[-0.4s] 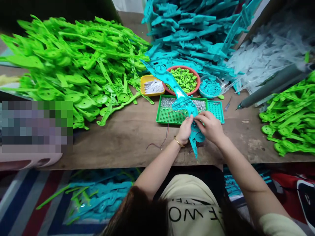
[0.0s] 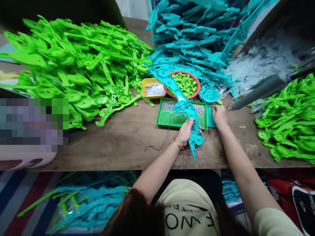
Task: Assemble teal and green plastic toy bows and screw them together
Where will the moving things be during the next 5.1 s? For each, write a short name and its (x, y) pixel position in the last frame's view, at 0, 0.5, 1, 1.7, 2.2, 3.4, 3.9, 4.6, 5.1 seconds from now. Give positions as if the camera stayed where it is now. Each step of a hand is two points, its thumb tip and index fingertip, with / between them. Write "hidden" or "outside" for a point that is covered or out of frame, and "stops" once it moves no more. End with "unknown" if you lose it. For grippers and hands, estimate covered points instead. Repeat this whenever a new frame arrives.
teal plastic bow half: (183, 104) (182, 105) (182, 105) (175, 110) (87, 121) (154, 124) (146, 125) (153, 128) (167, 115)
left hand: (194, 116)/(199, 119) (192, 116)/(198, 119) (193, 116)/(199, 119) (188, 124)/(194, 125) (136, 141)/(151, 139) (172, 129)/(183, 129) (165, 126)/(175, 124) (176, 135)/(181, 131) (158, 162)/(151, 154)
right hand: (213, 107)/(211, 107) (201, 117)/(199, 112) (209, 112)/(208, 112) (191, 131)/(203, 131) (155, 167)/(155, 152) (196, 145)/(192, 142) (182, 159)/(179, 149) (211, 143)/(199, 140) (200, 150)/(198, 140)

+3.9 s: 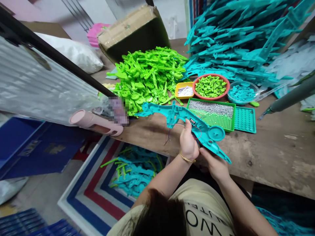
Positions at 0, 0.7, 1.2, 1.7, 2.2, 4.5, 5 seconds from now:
teal plastic bow half: (174, 113) (178, 116) (192, 109) (200, 144) (200, 144) hidden hidden
left hand: (188, 115)/(197, 116) (196, 124)/(202, 124) (179, 142)/(174, 135) (187, 136)/(182, 123) (168, 125)/(165, 123) (218, 155)/(229, 162) (219, 154)/(224, 161)
right hand: (200, 149)/(199, 141) (233, 139)/(220, 136) (220, 146)/(220, 137) (226, 157)/(232, 142) (224, 151)/(218, 144) unknown

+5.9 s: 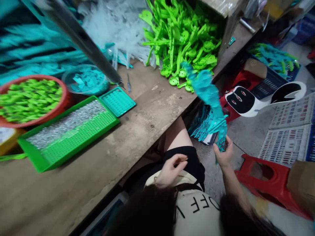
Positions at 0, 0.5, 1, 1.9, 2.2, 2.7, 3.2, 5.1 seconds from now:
teal plastic bow half: (216, 117) (39, 175) (7, 144) outside (3, 143) (5, 178) (7, 211) hidden
small teal perforated tray: (118, 102) (118, 102) (122, 105) (132, 105) (146, 100) (150, 101) (156, 103) hidden
left hand: (187, 163)/(187, 158) (101, 159)/(108, 156) (63, 138)/(84, 136) (54, 143)/(78, 140) (57, 141)/(79, 140) unknown
right hand: (214, 144)/(225, 136) (128, 172)/(114, 153) (116, 94)/(115, 95) (132, 114)/(134, 106) (144, 108)/(146, 104) (148, 118)/(150, 105) (163, 112)/(170, 101) (223, 43)/(225, 46)

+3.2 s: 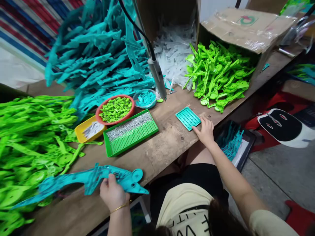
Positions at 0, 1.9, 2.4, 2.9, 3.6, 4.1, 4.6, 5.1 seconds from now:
teal plastic bow half: (95, 177) hidden hidden hidden (102, 178) (102, 178) (102, 180) (118, 170)
teal tray of button batteries: (265, 67) (263, 61) (267, 71) (274, 79) (205, 115) (186, 118) (175, 120) (159, 114)
right hand: (193, 126)/(199, 117) (255, 66)/(257, 68) (269, 74)/(271, 75) (278, 85)/(279, 87) (215, 115)/(215, 116) (198, 117)/(198, 115) (178, 130)/(183, 113) (160, 122)/(167, 110)

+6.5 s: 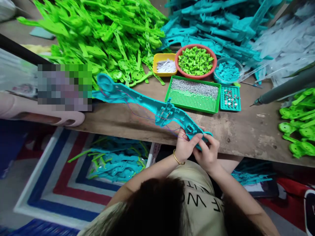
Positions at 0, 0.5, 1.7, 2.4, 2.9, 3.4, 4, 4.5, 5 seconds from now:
teal plastic bow half: (166, 112) (183, 84) (193, 90) (194, 91) (190, 92) (151, 123) (185, 126) stops
left hand: (202, 133)/(196, 127) (206, 110)/(200, 105) (207, 116)/(204, 108) (208, 117)/(204, 110) (203, 118)/(201, 111) (178, 140)/(172, 133) (210, 130)/(207, 129) (205, 132)/(205, 131) (167, 132)/(168, 131)
right hand: (194, 145)/(195, 137) (232, 106)/(231, 104) (209, 113)/(205, 107) (207, 115)/(204, 112) (199, 115)/(199, 115) (174, 129)/(171, 124) (206, 149)/(207, 143) (209, 144)/(209, 138) (219, 149)/(217, 146)

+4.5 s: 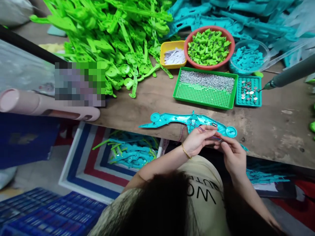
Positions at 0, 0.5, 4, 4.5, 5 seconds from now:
left hand: (218, 131)/(216, 129) (176, 131)/(177, 128) (202, 135)/(208, 142) (203, 132)/(208, 130) (210, 146)/(208, 148)
right hand: (221, 143)/(221, 137) (232, 150)/(230, 146) unknown

